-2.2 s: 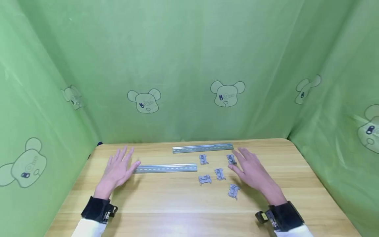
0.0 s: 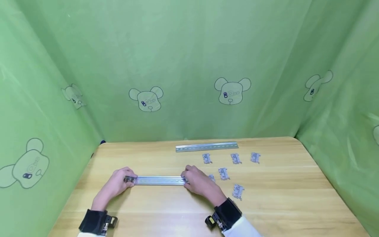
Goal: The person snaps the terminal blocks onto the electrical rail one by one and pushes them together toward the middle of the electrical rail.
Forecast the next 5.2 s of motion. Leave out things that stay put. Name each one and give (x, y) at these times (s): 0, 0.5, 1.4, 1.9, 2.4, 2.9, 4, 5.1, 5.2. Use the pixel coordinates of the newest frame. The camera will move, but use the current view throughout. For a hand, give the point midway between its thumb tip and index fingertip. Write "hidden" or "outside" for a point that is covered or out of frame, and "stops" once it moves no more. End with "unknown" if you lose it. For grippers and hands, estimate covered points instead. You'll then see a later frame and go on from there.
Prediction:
silver slotted metal rail: (157, 180) (164, 192) (190, 195) (196, 193) stops
gray terminal block: (238, 192) (238, 192) (238, 192) (238, 192) (238, 192) (239, 190) (236, 188) (230, 191) (226, 191)
left hand: (145, 180) (150, 191) (173, 194) (178, 192) stops
right hand: (193, 181) (198, 191) (224, 194) (230, 193) (241, 182) (243, 188) (243, 188) (237, 190) (234, 190)

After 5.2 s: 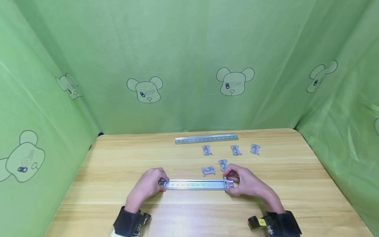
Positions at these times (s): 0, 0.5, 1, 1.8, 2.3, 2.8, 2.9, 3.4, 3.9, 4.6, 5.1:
gray terminal block: (226, 184) (212, 184) (199, 184) (187, 184) stops
gray terminal block: (208, 170) (208, 170) (208, 170) (208, 170) (208, 170) (208, 170) (208, 170) (206, 170) (209, 167) (226, 172) (237, 182)
right hand: (234, 182) (221, 182) (208, 182) (195, 182) (212, 167) (216, 165) (215, 166) (214, 171) (217, 165) (234, 172) (245, 180)

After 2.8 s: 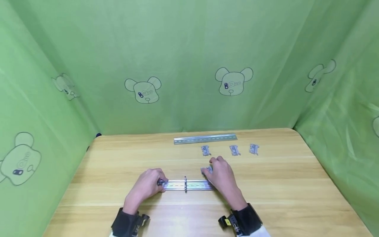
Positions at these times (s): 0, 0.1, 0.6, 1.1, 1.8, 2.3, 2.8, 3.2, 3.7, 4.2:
gray terminal block: (207, 170) (207, 170) (205, 171) (208, 167) (225, 172) (236, 182) (235, 185) (234, 183) (230, 184) (217, 184)
right hand: (215, 166) (214, 166) (214, 171) (216, 165) (233, 172) (244, 180) (244, 183) (242, 183) (238, 182) (226, 182)

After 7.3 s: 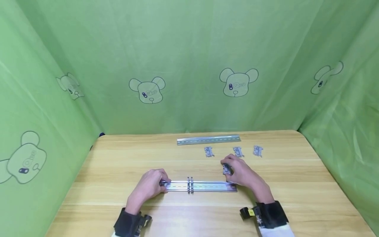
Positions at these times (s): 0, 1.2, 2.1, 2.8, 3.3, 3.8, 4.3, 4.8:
gray terminal block: (227, 169) (237, 176) (238, 185) (229, 184) (210, 184) (199, 184) (194, 184) (192, 185)
right hand: (232, 168) (246, 176) (247, 184) (239, 184) (219, 184) (208, 183) (202, 183) (200, 183)

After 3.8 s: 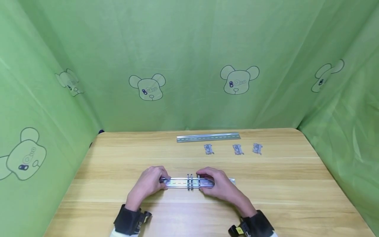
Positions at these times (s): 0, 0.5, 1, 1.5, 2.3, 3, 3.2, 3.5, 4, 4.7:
silver slotted metal rail: (198, 183) (198, 183) (198, 183) (198, 183) (198, 183) (197, 184) (196, 183) (195, 178) stops
gray terminal block: (188, 182) (188, 182) (188, 182) (188, 182) (191, 181) (192, 182) (191, 181) (190, 177) stops
gray terminal block: (192, 182) (192, 182) (190, 182) (190, 182) (193, 181) (193, 182) (193, 181) (192, 178) stops
gray terminal block: (199, 182) (194, 182) (192, 182) (191, 182) (195, 181) (195, 182) (195, 182) (194, 178) stops
left hand: (179, 182) (179, 182) (179, 182) (179, 182) (179, 182) (176, 182) (176, 181) (175, 178) (176, 175) (183, 140)
right hand: (207, 180) (202, 180) (200, 180) (196, 180) (198, 180) (235, 182) (237, 182) (235, 178) (236, 175) (239, 138)

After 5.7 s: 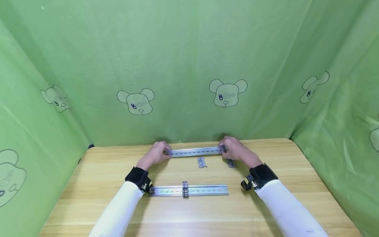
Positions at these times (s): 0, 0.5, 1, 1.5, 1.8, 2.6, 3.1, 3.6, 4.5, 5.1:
silver slotted metal rail: (195, 152) (191, 164) (189, 193) (190, 210) (191, 213) stops
gray terminal block: hidden (251, 161) (251, 161) (251, 161) (251, 161) (251, 161) (250, 159) (246, 170) (238, 210) (232, 211)
left hand: (180, 155) (172, 164) (167, 193) (168, 209) stops
right hand: (230, 153) (228, 164) (230, 191) (229, 208) (229, 211) (256, 161) (255, 158) (253, 169) (247, 207) (240, 209)

